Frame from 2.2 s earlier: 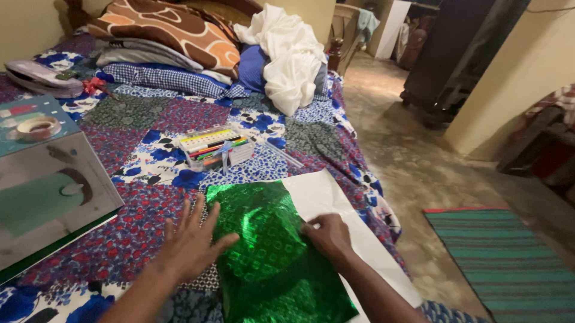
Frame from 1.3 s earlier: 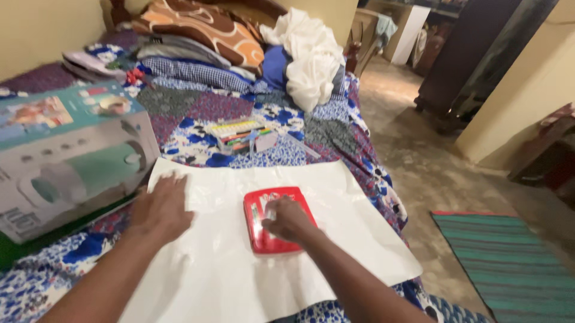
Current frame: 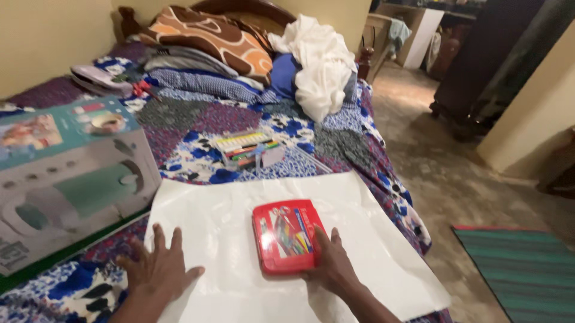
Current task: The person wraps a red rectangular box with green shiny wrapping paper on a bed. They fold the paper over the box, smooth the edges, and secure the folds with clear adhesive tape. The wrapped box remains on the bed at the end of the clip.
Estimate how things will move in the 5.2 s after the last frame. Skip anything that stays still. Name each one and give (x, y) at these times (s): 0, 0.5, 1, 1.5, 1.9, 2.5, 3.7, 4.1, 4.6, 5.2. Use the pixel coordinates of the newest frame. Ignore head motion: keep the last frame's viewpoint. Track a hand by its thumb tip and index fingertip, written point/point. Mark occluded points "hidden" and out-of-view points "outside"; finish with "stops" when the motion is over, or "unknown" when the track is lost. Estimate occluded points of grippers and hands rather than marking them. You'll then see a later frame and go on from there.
green shiny wrapping paper with white backing: (270, 251) (282, 237) (318, 229) (325, 243) (314, 241) (321, 233) (323, 250) (323, 249) (319, 247) (323, 246)
red rectangular box: (288, 236) (291, 228) (330, 245) hidden hidden hidden hidden hidden hidden hidden
left hand: (202, 270)/(175, 228) (177, 209)/(161, 173) (280, 175)/(255, 132) (302, 213)/(292, 188) (317, 255)/(302, 215) (320, 263)/(301, 220) (316, 296)/(305, 219) (312, 314)/(306, 229) outside/(310, 257) (316, 271)/(305, 217)
right hand: (302, 276)/(314, 225) (287, 252)/(290, 226) (289, 213)/(297, 221) (353, 239)/(357, 242) (349, 254)/(350, 246) (309, 251)/(319, 223) (309, 272)/(317, 230) (307, 293)/(316, 234) outside/(317, 256) (349, 239)/(367, 203)

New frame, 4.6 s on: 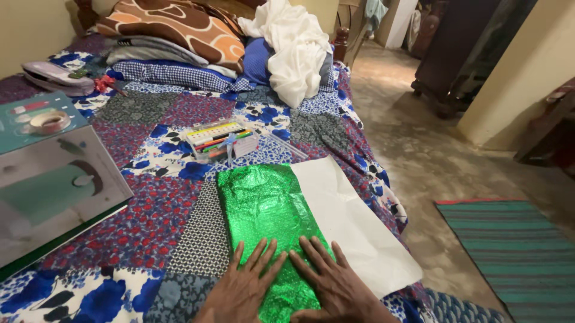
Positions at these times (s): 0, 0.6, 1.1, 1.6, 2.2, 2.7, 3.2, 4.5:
green shiny wrapping paper with white backing: (296, 238) (303, 235) (298, 221) (296, 216) (298, 222) (303, 220) (284, 220) (271, 228)
left hand: (278, 320)/(285, 248) (292, 263)/(280, 209) (305, 249)/(322, 224) (298, 229)/(301, 204) (268, 215)/(240, 186) (255, 220)/(235, 233) (232, 228)/(227, 233) (263, 245)/(255, 223)
right hand: (291, 319)/(293, 247) (326, 227)/(342, 189) (356, 215)/(362, 208) (308, 236)/(307, 231) (282, 242)/(307, 226) (285, 245)/(294, 221) (257, 244)/(273, 217) (270, 259)/(271, 239)

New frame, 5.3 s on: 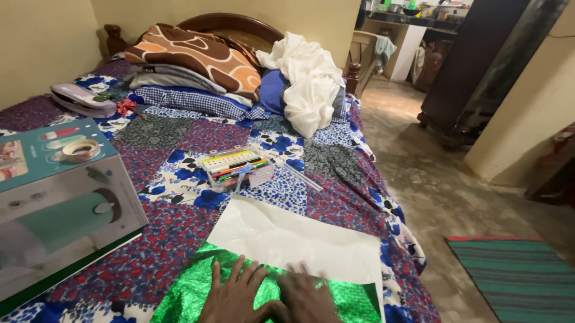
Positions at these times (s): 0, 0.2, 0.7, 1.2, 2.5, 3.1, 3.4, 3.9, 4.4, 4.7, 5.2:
green shiny wrapping paper with white backing: (283, 274) (283, 273) (281, 274) (285, 272) (276, 277) (273, 295) (266, 297) (277, 305) (285, 286) (281, 277) (280, 252)
left hand: (276, 303)/(262, 267) (273, 305)/(262, 263) (215, 262)/(193, 228) (278, 300)/(267, 268) (269, 272)/(260, 255) (251, 297)/(252, 289) (246, 301)/(236, 277) outside/(265, 266) outside/(270, 260) outside/(267, 259) (278, 276)/(263, 257)
right hand: (272, 305)/(288, 273) (267, 310)/(281, 276) (268, 313)/(287, 276) (269, 316)/(287, 276) (295, 226)/(300, 229) (284, 298)/(284, 293) (292, 281)/(294, 283) (290, 285)/(280, 249) (292, 316)/(296, 290) outside/(285, 297) (301, 290)/(288, 270)

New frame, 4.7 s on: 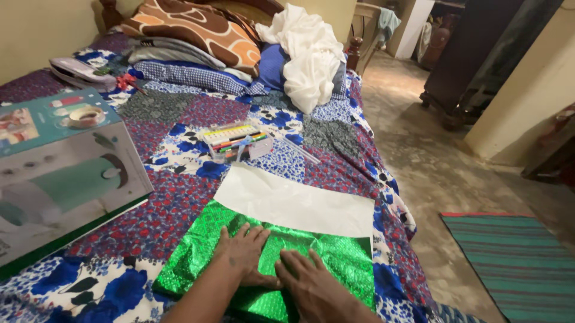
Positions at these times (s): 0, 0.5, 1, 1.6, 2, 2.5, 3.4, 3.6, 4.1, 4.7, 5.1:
green shiny wrapping paper with white backing: (279, 244) (278, 222) (277, 206) (285, 217) (284, 217) (280, 221) (282, 246) (282, 252) (274, 254) stops
left hand: (278, 290)/(265, 228) (276, 244)/(262, 227) (255, 219)/(260, 209) (255, 225)/(255, 174) (257, 224)/(265, 161) (272, 179)/(268, 168) (251, 198)/(260, 192) (250, 194)/(261, 191) (250, 208)/(258, 206) (258, 237)/(254, 240) (251, 237)/(254, 237)
right hand: (284, 310)/(282, 262) (297, 257)/(286, 239) (291, 221)/(292, 201) (347, 229)/(353, 212) (269, 242)/(265, 223) (276, 243)/(277, 230) (296, 229)/(298, 225) (278, 237)/(295, 236) (294, 238)/(311, 216) (364, 230)/(366, 227) (319, 214)/(331, 179)

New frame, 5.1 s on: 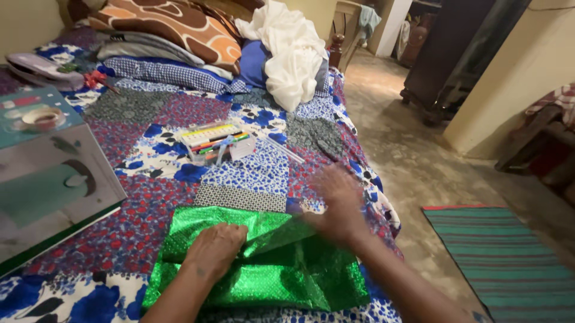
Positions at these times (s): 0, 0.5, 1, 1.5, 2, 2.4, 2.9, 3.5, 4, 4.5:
green shiny wrapping paper with white backing: (256, 260) (257, 259) (256, 259) (260, 263) (260, 264) (259, 264) (257, 252) (255, 231) (255, 236) (258, 234)
left hand: (232, 240)/(235, 240) (221, 257)/(229, 258) (254, 292)/(250, 277) (259, 293)/(255, 274) (219, 298)/(212, 295) (223, 292)/(224, 281) (230, 284)/(224, 277) (233, 259)/(236, 203) (223, 239)/(234, 200) (257, 266)/(246, 235)
right hand: (301, 214)/(312, 178) (272, 267)/(270, 251) (271, 276)/(269, 257) (270, 280)/(266, 260) (275, 281)/(268, 262) (273, 292)/(271, 275) (273, 283)/(269, 266) (272, 250)/(265, 216) (258, 263)/(255, 252) (263, 261)/(267, 228)

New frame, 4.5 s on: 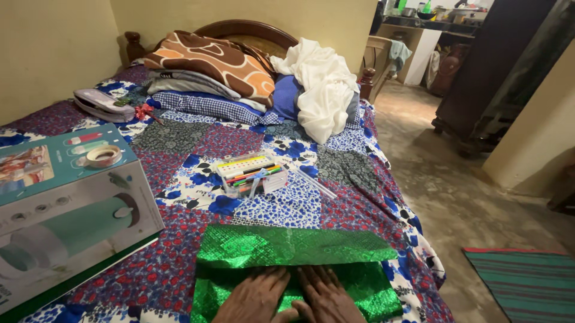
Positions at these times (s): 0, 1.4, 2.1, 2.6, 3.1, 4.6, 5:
green shiny wrapping paper with white backing: (292, 274) (289, 245) (292, 249) (289, 247) (292, 245) (295, 246) (301, 255)
left hand: (291, 309)/(279, 274) (291, 289)/(283, 250) (290, 262)/(278, 244) (288, 271)/(275, 241) (290, 279)/(276, 239) (285, 248)/(268, 232) (284, 247)/(266, 247)
right hand: (296, 304)/(301, 267) (294, 281)/(301, 248) (291, 301)/(289, 284) (296, 289)/(294, 274) (297, 281)/(309, 255) (282, 236)/(300, 244) (293, 267)/(309, 264)

